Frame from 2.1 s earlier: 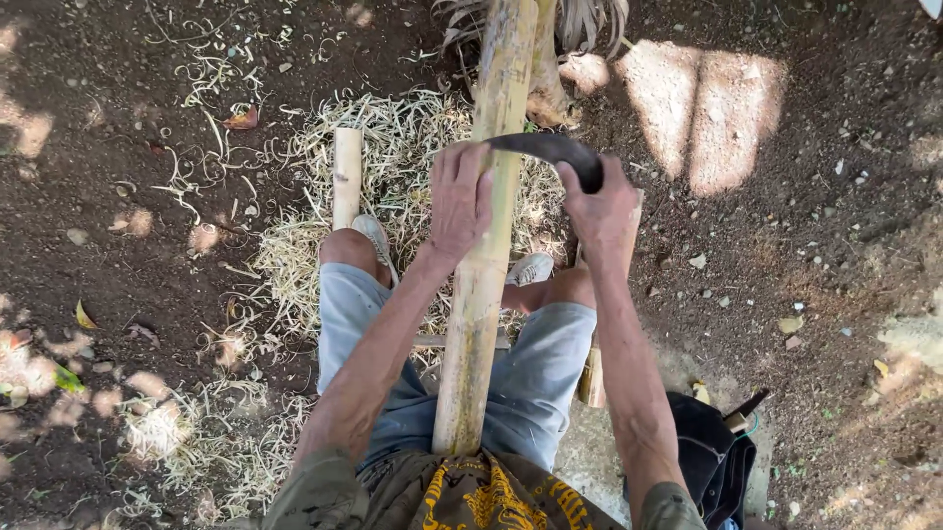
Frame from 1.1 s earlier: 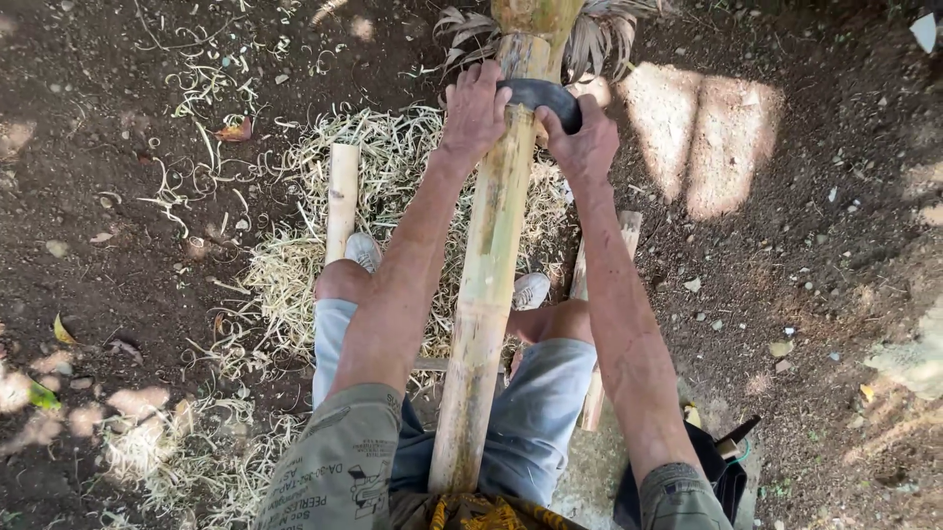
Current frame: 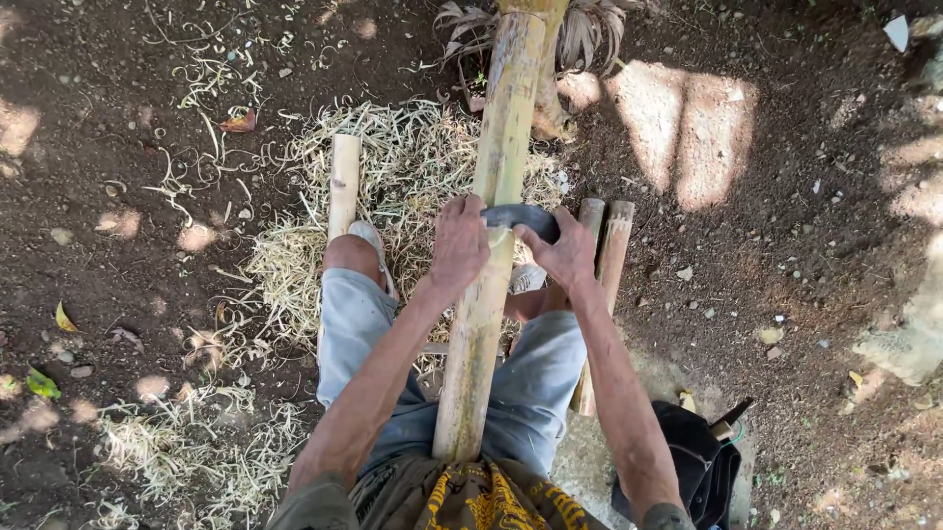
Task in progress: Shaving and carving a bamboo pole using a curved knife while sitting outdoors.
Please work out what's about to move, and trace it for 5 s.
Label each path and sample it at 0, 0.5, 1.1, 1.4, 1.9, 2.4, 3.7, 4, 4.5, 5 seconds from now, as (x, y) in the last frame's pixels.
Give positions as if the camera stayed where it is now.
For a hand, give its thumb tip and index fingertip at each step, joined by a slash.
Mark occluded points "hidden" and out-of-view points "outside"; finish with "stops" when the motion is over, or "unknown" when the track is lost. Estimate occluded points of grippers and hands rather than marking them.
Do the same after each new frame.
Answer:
curved knife with dark blade: (535, 221) (549, 96) (551, 86) (551, 124) (536, 228) (546, 177) (585, 228) (568, 230) (560, 233) (552, 272)
long thick bamboo pole: (491, 238) (491, 238) (491, 238) (491, 238) (491, 238) (491, 238) (500, 226) (500, 214) stops
left hand: (478, 220)/(478, 210) (496, 90)/(495, 91) (498, 83)/(494, 72) (495, 119)/(497, 111) (472, 235)/(465, 236) (483, 180)/(479, 180) (491, 201)/(494, 195) (476, 148)/(484, 149) (485, 231)/(488, 217) (484, 263)/(485, 249)
right hand: (515, 231)/(549, 233) (539, 105)/(563, 92) (540, 95)/(566, 84) (541, 132)/(562, 122) (521, 239)/(544, 215) (532, 187)/(557, 169) (581, 242)/(602, 236) (565, 243)/(593, 232) (556, 246)/(584, 228) (556, 283)/(563, 267)

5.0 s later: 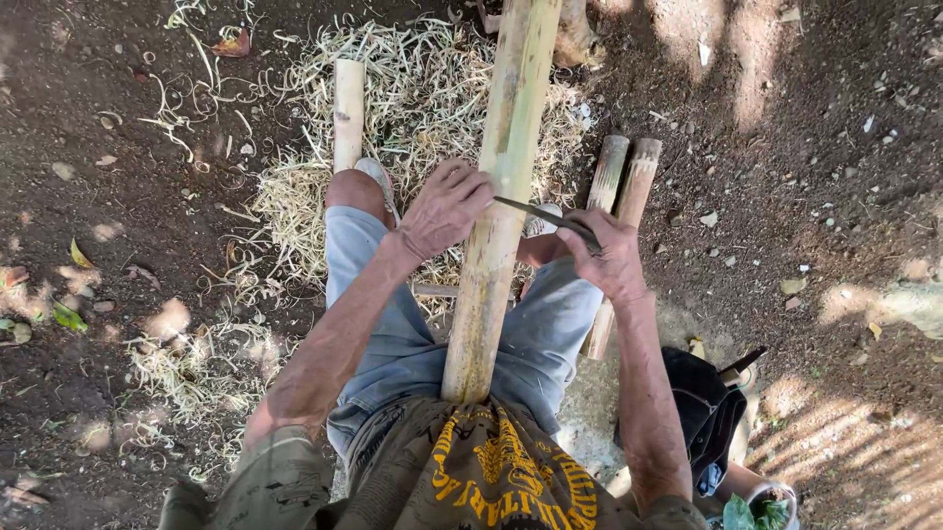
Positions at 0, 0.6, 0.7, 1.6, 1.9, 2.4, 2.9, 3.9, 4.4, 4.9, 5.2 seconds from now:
curved knife with dark blade: (557, 221) (570, 168) (564, 172) (557, 181) (556, 180) (557, 178) (551, 185) (550, 184) (549, 182) (551, 181) (549, 189)
long thick bamboo pole: (507, 162) (503, 153) (499, 151) (493, 144) (489, 143) (490, 142) stops
left hand: (487, 208)/(489, 193) (520, 195)/(474, 126) (510, 160)/(474, 121) (503, 177)/(498, 155) (504, 177)/(498, 155) (508, 178)/(495, 154) stops
right hand: (560, 232)/(568, 216) (567, 182)/(566, 164) (562, 185)/(561, 162) (521, 183)/(537, 182) (523, 183)/(524, 174) (524, 184)/(531, 178) (524, 183)/(519, 168) (525, 184)/(521, 173) (524, 183)/(535, 181) stops

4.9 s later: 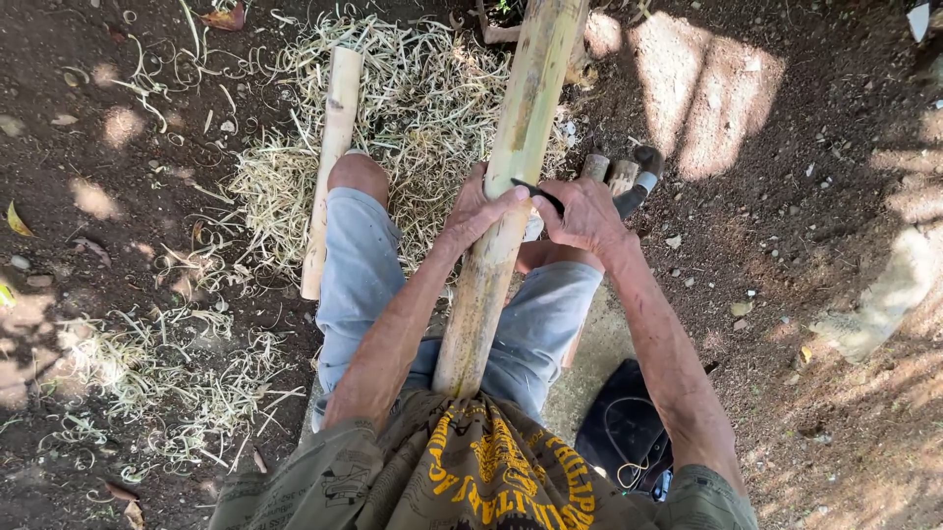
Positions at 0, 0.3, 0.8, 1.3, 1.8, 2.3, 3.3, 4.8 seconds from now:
curved knife with dark blade: (563, 203) (559, 210) (560, 187) (553, 186) (551, 194) (536, 175) (546, 158) (589, 201)
left hand: (527, 192)/(502, 171) (527, 194)/(504, 172) (527, 192)/(495, 156) (527, 170)/(523, 155) (508, 125)/(489, 108) (518, 173)/(513, 169) (525, 153)/(528, 138) (535, 179)/(531, 178)
right hand: (539, 201)/(539, 196) (538, 202)/(540, 200) (560, 178)/(562, 206) (553, 192)/(557, 191) (554, 199)/(559, 200) (557, 179)/(553, 176) (558, 167)/(568, 167) (591, 234)/(594, 219)

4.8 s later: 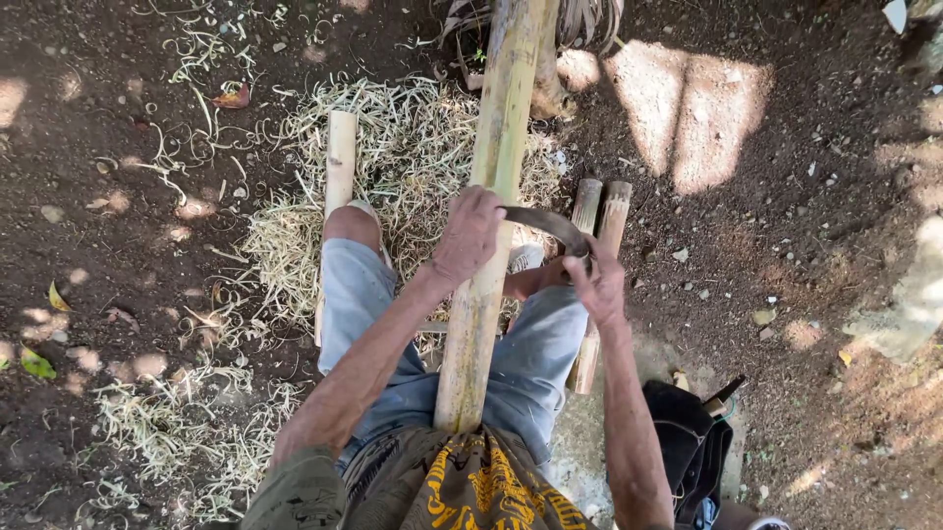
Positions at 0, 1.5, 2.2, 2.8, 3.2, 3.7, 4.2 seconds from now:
curved knife with dark blade: (560, 227) (534, 79) (522, 193) (536, 150) (543, 74) (539, 62) (535, 116)
left hand: (501, 212)/(497, 212) (483, 76)/(471, 66) (468, 186)/(456, 172) (484, 147)/(486, 139) (497, 75)/(488, 68) (494, 63)/(484, 53) (488, 115)/(478, 108)
right hand: (570, 257)/(574, 242) (564, 109)/(573, 107) (553, 233)/(565, 221) (567, 177)/(564, 160) (546, 91)/(564, 66) (539, 83)/(562, 56) (534, 134)/(555, 111)

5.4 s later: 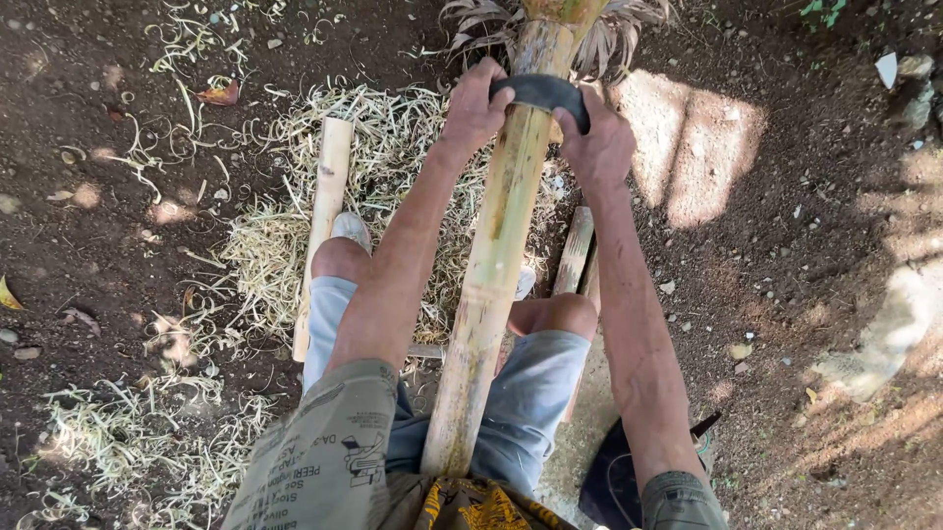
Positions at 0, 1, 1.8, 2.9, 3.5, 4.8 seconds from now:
curved knife with dark blade: (558, 94) (526, 236) (549, 99) (532, 213) (537, 166) (524, 193)
left hand: (505, 96)/(500, 90) (473, 234)/(466, 228) (509, 102)/(497, 100) (490, 213)/(476, 202) (494, 171)/(482, 181) (483, 192)/(472, 187)
right hand: (557, 119)/(580, 94) (526, 252)/(548, 227) (546, 120)/(575, 94) (527, 229)/(556, 211) (530, 185)/(554, 176) (521, 208)/(548, 189)

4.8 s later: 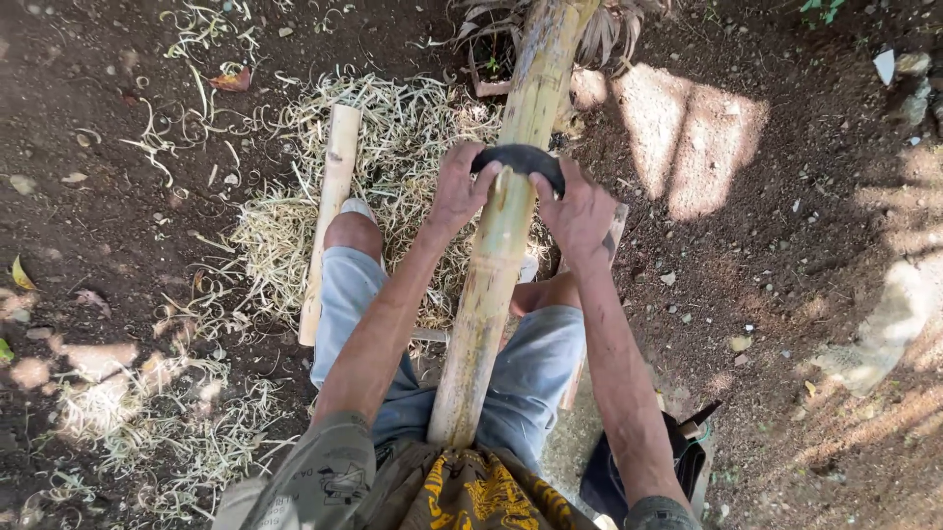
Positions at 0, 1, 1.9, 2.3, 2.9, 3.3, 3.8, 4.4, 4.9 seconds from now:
curved knife with dark blade: (538, 162) (523, 275) (552, 224) (562, 125) (562, 109) (553, 170) (541, 251) (575, 120) (566, 154)
long thick bamboo pole: (502, 225) (509, 273) (496, 252) stops
left hand: (497, 162)/(486, 157) (506, 415)/(468, 347) (512, 223)/(501, 197) (515, 123)/(512, 113) (515, 111)/(507, 103) (507, 167)/(497, 160) (484, 254)/(477, 236) (522, 112)/(519, 107) (516, 145)/(511, 122)
right hand: (534, 176)/(562, 157) (532, 303)/(544, 286) (543, 236)/(563, 225) (558, 140)/(578, 139) (557, 124)/(580, 110) (546, 180)/(567, 172) (532, 266)/(549, 252) (567, 132)/(588, 130) (558, 166)/(577, 166)

